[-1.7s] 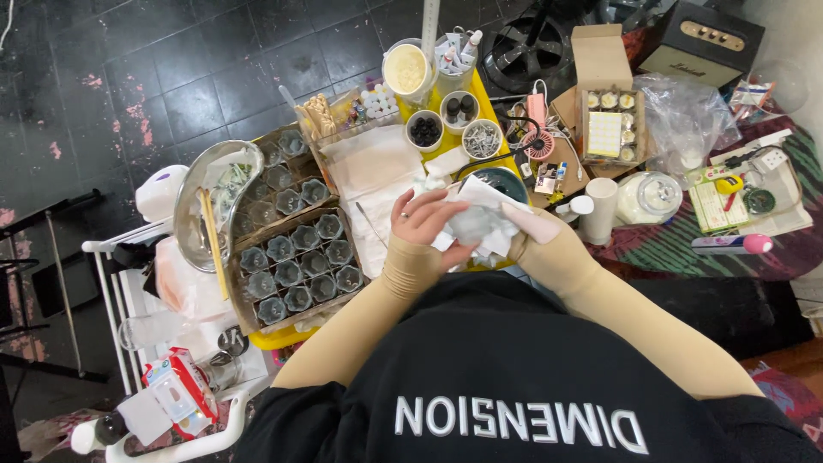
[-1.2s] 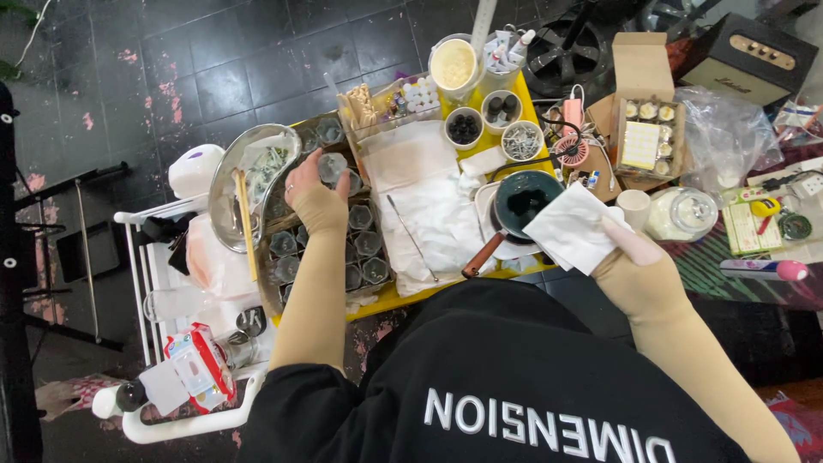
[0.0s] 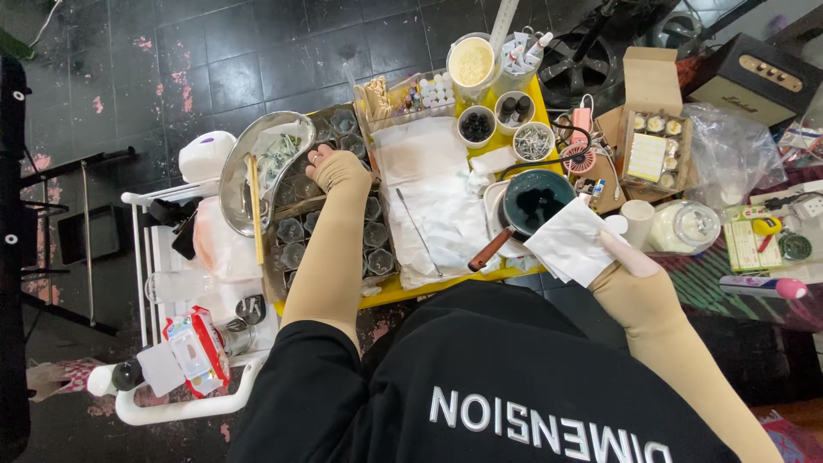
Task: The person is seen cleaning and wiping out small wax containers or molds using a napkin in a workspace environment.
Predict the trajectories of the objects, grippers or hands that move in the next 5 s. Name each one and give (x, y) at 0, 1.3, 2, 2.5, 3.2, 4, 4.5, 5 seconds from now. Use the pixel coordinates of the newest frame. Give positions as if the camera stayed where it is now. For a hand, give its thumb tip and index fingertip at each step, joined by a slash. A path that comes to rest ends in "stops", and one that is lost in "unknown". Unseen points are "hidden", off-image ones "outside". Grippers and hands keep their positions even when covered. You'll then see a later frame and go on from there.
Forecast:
white paper napkin: (572, 242) (544, 216) (552, 215) (546, 221) (566, 230) (534, 226) (621, 210) (598, 227)
small hexagonal glass cup: hidden (503, 222) (508, 201) (537, 236) (513, 217) (403, 191) (365, 170) (364, 172)
left hand: (376, 176)/(341, 163) (502, 195)/(516, 200) (520, 219)/(517, 185) (540, 264)/(540, 199) (510, 242)/(485, 176) (408, 204)/(380, 174) (379, 182)/(340, 151) (346, 186)/(318, 176)
right hand: (592, 243)/(572, 226) (547, 240)/(526, 197) (551, 237)/(530, 204) (555, 205)/(527, 214) (599, 200)/(562, 210) (538, 251)/(516, 224) (662, 218)/(631, 189) (639, 217)/(616, 201)

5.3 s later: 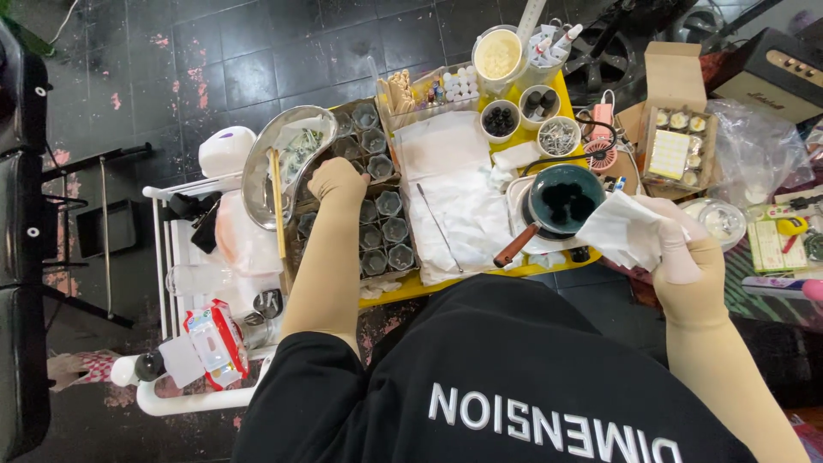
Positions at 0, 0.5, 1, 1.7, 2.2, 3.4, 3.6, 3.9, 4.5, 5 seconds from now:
white paper napkin: (622, 230) (638, 237) (630, 204) (564, 226) (584, 248) (576, 220) (556, 238) (550, 249) (536, 229) (601, 218)
small hexagonal glass cup: (368, 179) (396, 180) (429, 180) (574, 241) (596, 269) (546, 230) (543, 231) (528, 218) (468, 205) (365, 178)
left hand: (368, 178)/(341, 170) (366, 180)/(342, 175) (420, 190)/(427, 171) (548, 261)/(541, 225) (569, 290)/(589, 243) (519, 235)/(530, 220) (509, 225)/(533, 214) (499, 220)/(531, 206) (453, 217)/(455, 203) (379, 186)/(351, 176)
right hand: (663, 220)/(634, 204) (690, 229)/(661, 210) (671, 183)/(632, 166) (587, 236)/(551, 210) (598, 228)/(547, 226) (569, 229)/(553, 192) (561, 252)/(543, 215) (551, 247)/(542, 225) (515, 233)/(518, 209) (599, 207)/(596, 178)

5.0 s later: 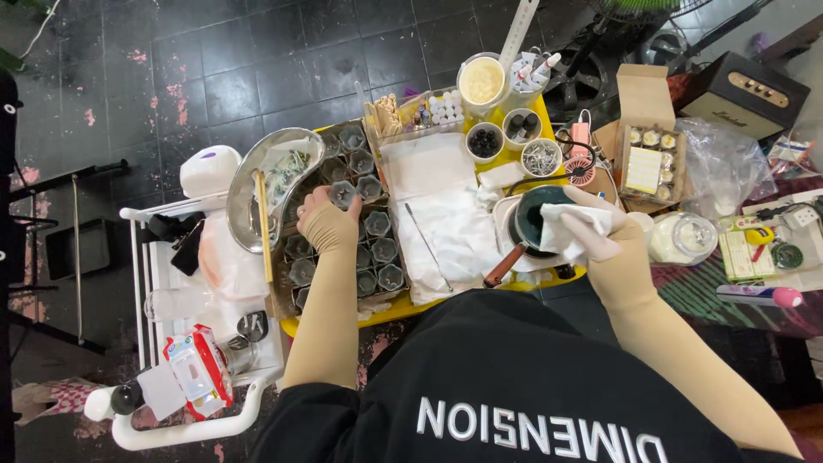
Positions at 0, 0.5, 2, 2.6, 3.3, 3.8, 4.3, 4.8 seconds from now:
white paper napkin: (571, 229) (604, 232) (606, 238) (611, 247) (610, 250) (594, 244) (574, 235) (560, 258)
small hexagonal glass cup: (377, 223) (377, 223) (377, 223) (377, 223) (376, 215) (388, 214) (519, 236) (553, 242)
left hand: (358, 200)/(329, 191) (365, 208)/(341, 200) (379, 223)/(352, 204) (388, 228)/(361, 212) (384, 224)/(356, 212) (352, 206)/(380, 192) (470, 231)/(481, 203) (539, 252)/(536, 224)
right hand: (569, 218)/(565, 190) (608, 218)/(604, 197) (614, 223)/(605, 202) (621, 232)/(614, 215) (616, 235)/(608, 214) (606, 228)/(591, 206) (586, 217)/(569, 191) (550, 268)/(538, 235)

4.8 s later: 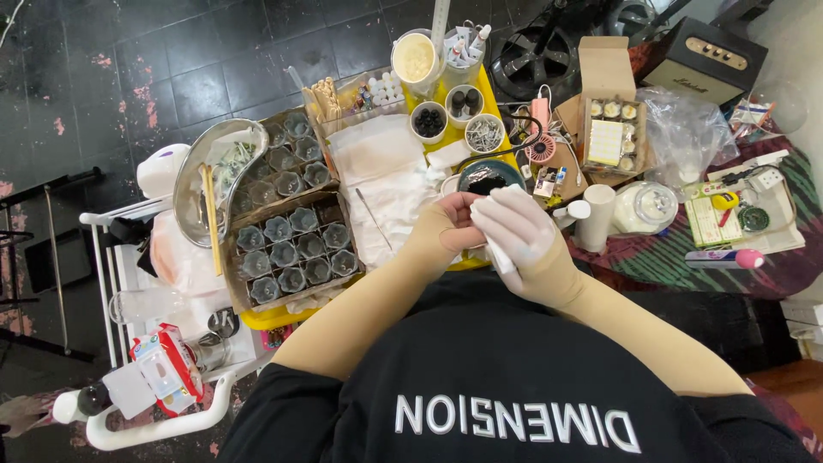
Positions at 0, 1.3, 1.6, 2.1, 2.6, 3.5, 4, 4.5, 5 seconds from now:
white paper napkin: (499, 234) (519, 190) (542, 192) (534, 236) (559, 242) (540, 251) (542, 246) (538, 255) (549, 261)
small hexagonal glass cup: (473, 216) (493, 177) (486, 168) (511, 207) (546, 207) (525, 216) (528, 209) (524, 218) (536, 224)
left hand: (487, 231)/(486, 203) (493, 181)/(486, 171) (475, 170)/(490, 159) (506, 232)/(504, 187) (448, 238)/(456, 171) (448, 221)/(452, 175) (349, 169)/(384, 141) (447, 223)/(451, 165) (453, 223)/(461, 181)
right hand: (492, 244)/(476, 212) (520, 193)/(507, 170) (562, 174)/(545, 166) (519, 202)/(504, 213) (569, 195)/(540, 211) (541, 202)/(516, 219) (551, 196)/(516, 213) (545, 205)/(516, 224) (559, 213)/(531, 230)

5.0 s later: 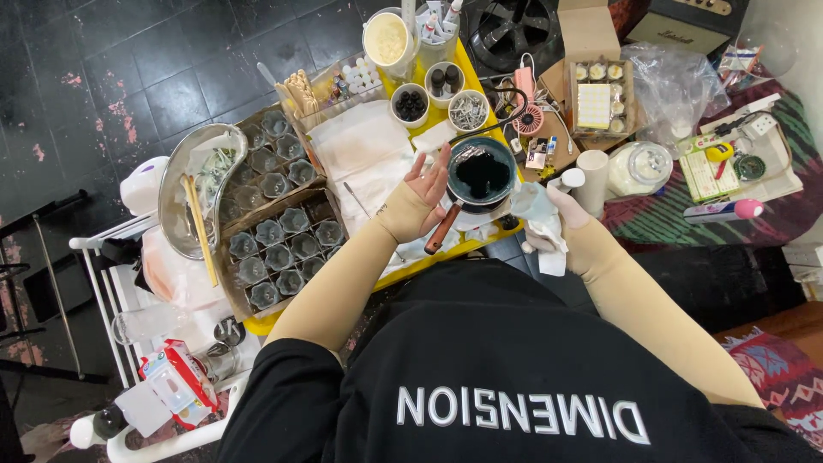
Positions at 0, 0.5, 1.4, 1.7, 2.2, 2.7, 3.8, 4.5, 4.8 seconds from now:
white paper napkin: (547, 238) (545, 241) (488, 239) (493, 241) (468, 211) (484, 232) (466, 236) (449, 248) (459, 237)
small hexagonal glass cup: (530, 202) (529, 203) (457, 217) (452, 222) (466, 238) (438, 210) (435, 219) (415, 231) (420, 231)
left hand: (446, 209)/(449, 166) (444, 211)/(430, 155) (463, 245)/(444, 195) (454, 250)/(440, 205) (466, 261)/(460, 218) (444, 231)/(421, 192) (439, 234)/(440, 197) (420, 245)/(433, 204) (414, 239)/(422, 206)
right hand: (552, 188)/(525, 208) (548, 188)/(523, 209) (464, 219)/(448, 220) (487, 255)/(460, 220) (484, 195)/(449, 186) (497, 204)/(459, 202) (495, 257)/(454, 236) (474, 267)/(443, 242) (479, 258)/(450, 252)

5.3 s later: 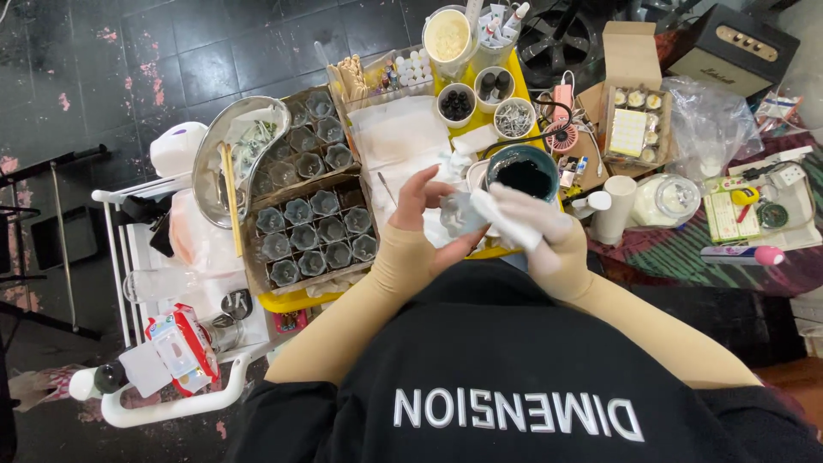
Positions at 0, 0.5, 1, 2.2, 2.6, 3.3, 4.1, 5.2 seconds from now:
white paper napkin: (505, 221) (507, 235) (506, 253) (503, 253) (500, 264) (503, 271) (519, 269) (577, 256)
small hexagonal glass cup: (460, 213) (496, 225) (503, 218) (495, 221) (490, 235) (493, 248) (512, 244) (583, 232)
left hand: (475, 240)/(433, 169) (510, 264)/(475, 179) (504, 254)/(489, 191) (414, 212)/(476, 187) (436, 205)/(497, 212) (460, 217)/(500, 230) (383, 171)/(478, 178) (474, 202)/(493, 171)
right hand: (517, 227)/(500, 208) (520, 225)/(488, 203) (526, 214)/(493, 210) (492, 242)/(475, 224) (512, 210)/(475, 226) (505, 221)/(472, 241) (528, 217)/(497, 224) (600, 215)/(566, 230)

